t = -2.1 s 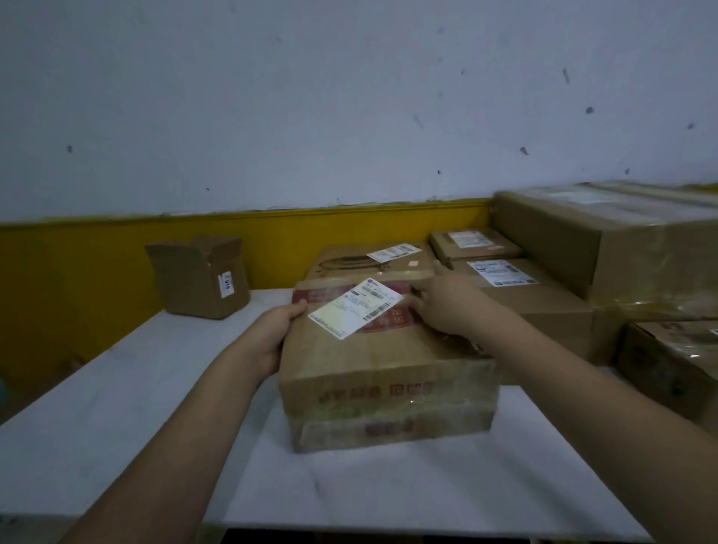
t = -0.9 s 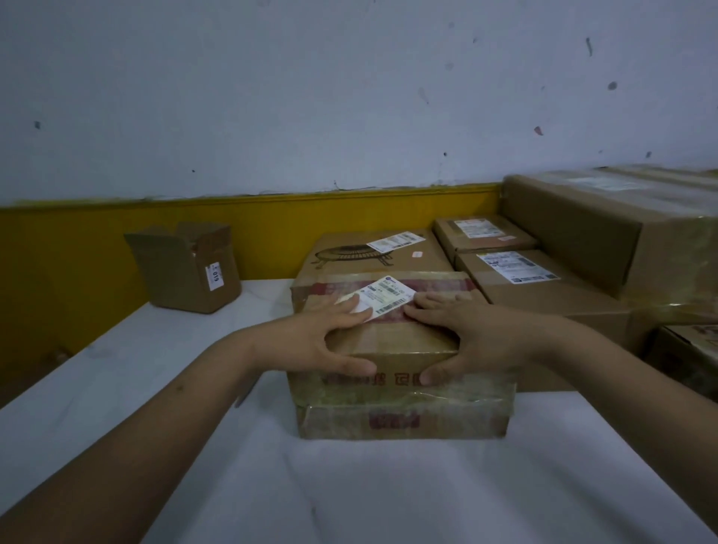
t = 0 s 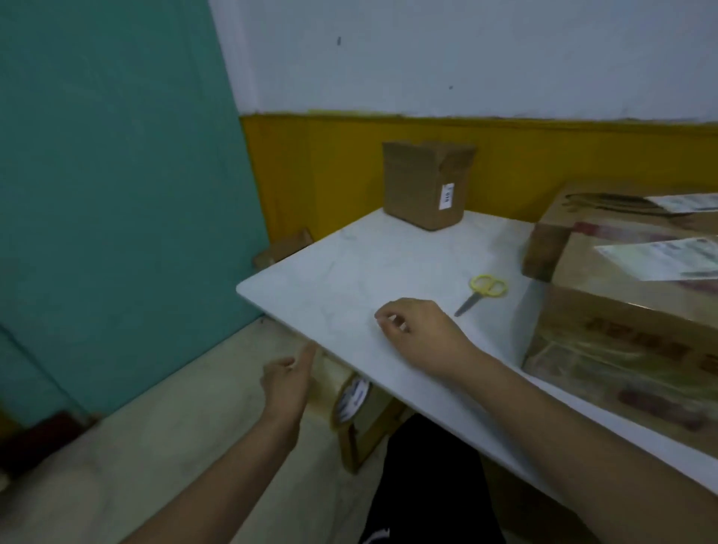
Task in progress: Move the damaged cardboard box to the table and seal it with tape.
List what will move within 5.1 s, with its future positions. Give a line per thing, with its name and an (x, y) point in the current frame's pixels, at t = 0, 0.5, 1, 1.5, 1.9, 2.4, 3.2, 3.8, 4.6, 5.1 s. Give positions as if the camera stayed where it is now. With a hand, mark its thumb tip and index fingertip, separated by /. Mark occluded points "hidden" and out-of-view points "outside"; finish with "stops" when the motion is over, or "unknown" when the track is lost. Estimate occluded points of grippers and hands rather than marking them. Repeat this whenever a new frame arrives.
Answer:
cardboard box with red print: (642, 331) (642, 331) (642, 331) (642, 331) (643, 329) (642, 328) (680, 298) (654, 287) (674, 304) (633, 287)
roll of clear packing tape: (337, 393) (304, 396) (387, 325) outside outside (708, 437) outside (692, 355) (678, 318) outside
left hand: (312, 339)/(311, 368) (334, 355)/(330, 371) (435, 270)/(430, 279) outside outside (600, 309)/(525, 306) outside outside/(697, 338) (675, 189)/(575, 230) (664, 147)/(705, 189)
right hand: (382, 319)/(378, 326) (319, 327)/(314, 335) (458, 237)/(465, 244) outside (710, 302)/outside (708, 335)/(691, 311) outside outside outside outside

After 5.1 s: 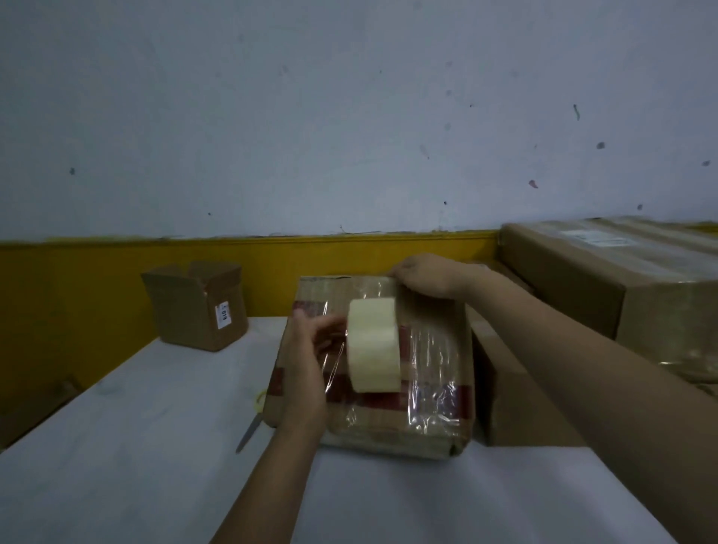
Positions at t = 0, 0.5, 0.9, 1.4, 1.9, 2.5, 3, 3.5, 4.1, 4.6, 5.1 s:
cardboard box with red print: (376, 361) (375, 359) (369, 359) (374, 361) (387, 375) (388, 367) (379, 359) (382, 363) stops
roll of clear packing tape: (374, 344) (356, 403) (361, 495) (348, 487) (348, 487) (375, 279) (435, 394) (436, 420) (437, 413) (407, 448) (405, 387)
left hand: (310, 300)/(352, 314) (353, 354)/(365, 379) (364, 430)/(379, 462) (332, 428)/(292, 401) (306, 297)/(277, 338) (383, 242)/(391, 265) (430, 329)/(458, 359) (443, 359)/(449, 385) (430, 358)/(444, 385) (413, 385)/(425, 427) (326, 353)/(296, 376)
right hand: (394, 272)/(394, 287) (372, 280)/(385, 287) (365, 287)/(373, 266) (400, 419)/(446, 344) (417, 330)/(451, 321) (408, 286)/(418, 276) (414, 290)/(424, 296) (378, 298)/(368, 288) (381, 305)/(383, 282) (390, 324)/(385, 305) (394, 283)/(424, 299)

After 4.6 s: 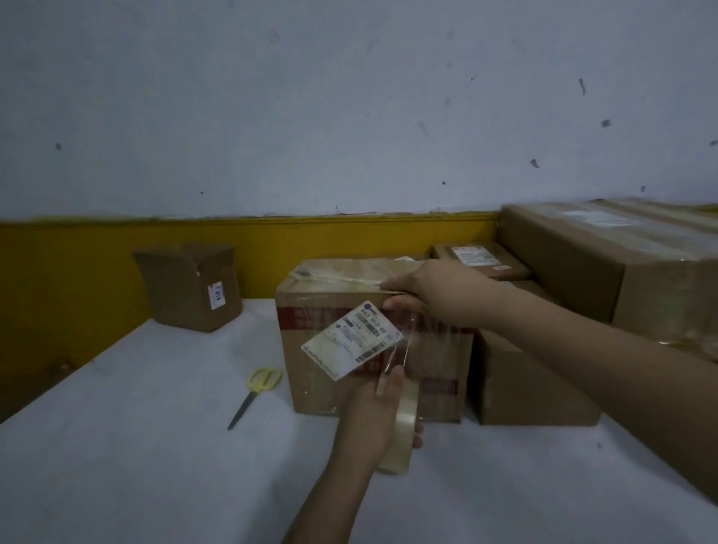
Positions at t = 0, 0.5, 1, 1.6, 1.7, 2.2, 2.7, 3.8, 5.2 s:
cardboard box with red print: (376, 339) (374, 343) (379, 344) (372, 345) (370, 347) (371, 357) (374, 361) (351, 416) (373, 425)
roll of clear packing tape: (397, 426) (395, 365) (395, 365) (388, 423) (405, 476) (403, 504) (388, 533) (388, 533) (426, 531)
yellow-handled scissors: (255, 393) (255, 393) (255, 393) (255, 393) (255, 393) (255, 393) hidden (249, 406) (381, 346)
left hand: (405, 364)/(416, 406) (317, 331)/(286, 355) (314, 335)/(274, 342) (383, 355)/(408, 411) (400, 383)/(419, 434) (397, 414)/(405, 453) (328, 398)/(284, 377) (236, 425)/(219, 416) (441, 424)/(421, 454)
right hand: (382, 302)/(378, 284) (388, 261)/(418, 278) (383, 269)/(384, 275) (394, 262)/(396, 269) (394, 262)/(399, 271) (385, 335)/(384, 279) (402, 420)/(402, 341) (281, 353)/(283, 342) (378, 342)/(396, 356)

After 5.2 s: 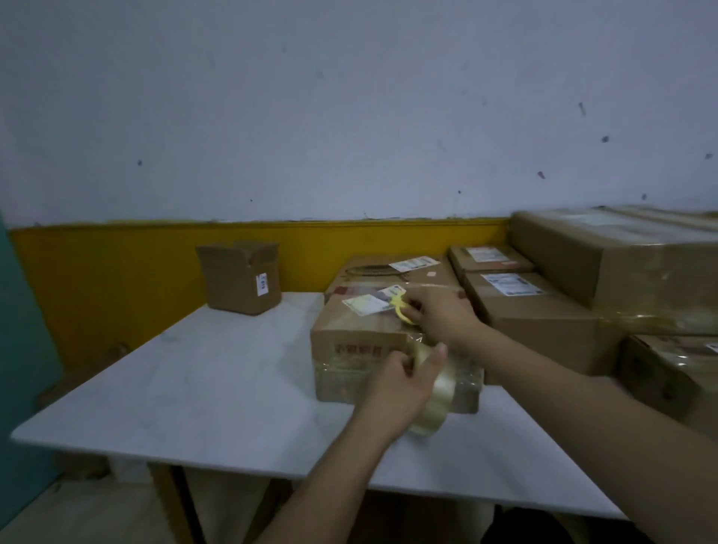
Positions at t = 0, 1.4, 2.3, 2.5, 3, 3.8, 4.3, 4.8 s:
roll of clear packing tape: (432, 388) (431, 439) (428, 447) (429, 447) (409, 424) (335, 434) (183, 531) (214, 497)
yellow-handled scissors: (404, 306) (494, 365) (478, 391) (488, 391) (528, 413) (509, 416) stops
left hand: (446, 344)/(432, 374) (438, 385)/(438, 387) (437, 393)/(439, 392) (441, 395)/(443, 394) (418, 381)/(420, 374) (349, 382)/(350, 381) (212, 433)/(155, 418) (216, 423)/(170, 395)
right hand: (401, 305)/(415, 313) (483, 352)/(489, 375) (485, 397)/(480, 415) (498, 401)/(489, 414) (540, 423)/(529, 399) (329, 374)/(334, 375) (207, 415)/(222, 419) (226, 420)/(255, 385)

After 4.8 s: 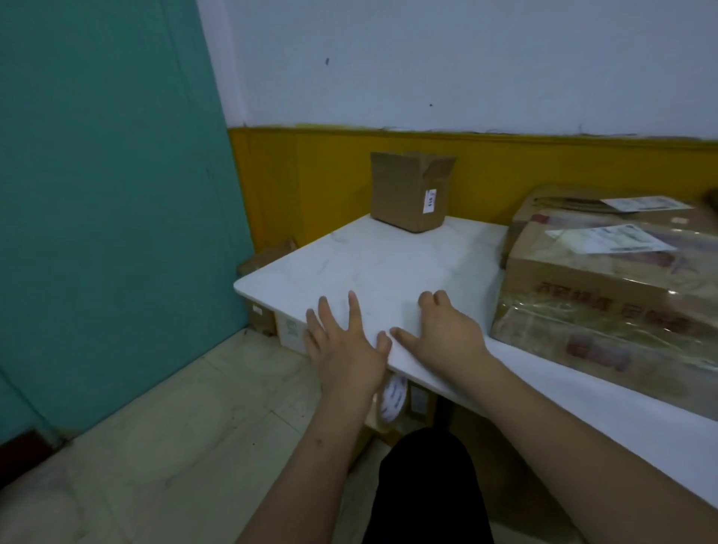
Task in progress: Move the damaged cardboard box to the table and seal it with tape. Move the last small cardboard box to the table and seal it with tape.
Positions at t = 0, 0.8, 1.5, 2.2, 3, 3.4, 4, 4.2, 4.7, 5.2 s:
cardboard box with red print: (615, 305) (602, 309) (575, 310) (580, 317) (569, 318) (563, 317) (584, 339) stops
small open cardboard box: (411, 192) (411, 192) (411, 192) (411, 192) (411, 192) (411, 192) (411, 192) (411, 192) (420, 189) (404, 233)
left hand: (387, 325)/(349, 286) (658, 253)/(661, 263) (689, 313)/(689, 258) (638, 253)/(607, 222) (567, 303)/(553, 267) (555, 304)/(545, 274) (475, 203)/(450, 185) (422, 176)/(411, 140) (402, 168)/(405, 169) (364, 209)/(359, 203)
right hand: (394, 325)/(423, 300) outside/(687, 279) (671, 323)/(676, 268) (701, 258)/(689, 267) (676, 336)/(702, 263) (666, 329)/(701, 259) (551, 193)/(566, 150) (477, 166)/(474, 123) (436, 181)/(433, 185) (460, 190)/(434, 191)

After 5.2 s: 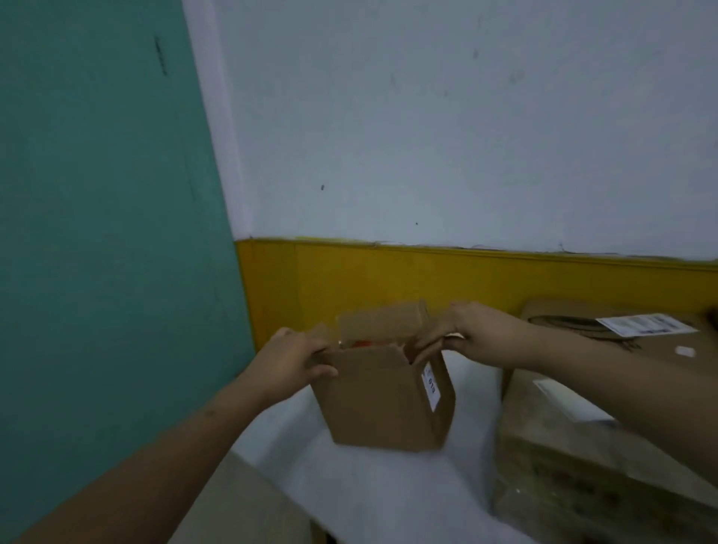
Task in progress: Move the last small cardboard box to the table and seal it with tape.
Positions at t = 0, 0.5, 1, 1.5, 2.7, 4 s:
small open cardboard box: (386, 387) (394, 437) (379, 432) (398, 426) (390, 420) (393, 412)
left hand: (341, 365)/(338, 354) (377, 447)/(376, 418) (369, 415)/(364, 408) (373, 421)/(361, 392) outside (359, 349)/(353, 326)
right hand: (440, 342)/(414, 343) (434, 388)/(420, 390) (427, 384)/(417, 383) (449, 404)/(434, 404) outside/(400, 538) (418, 436)/(419, 444)

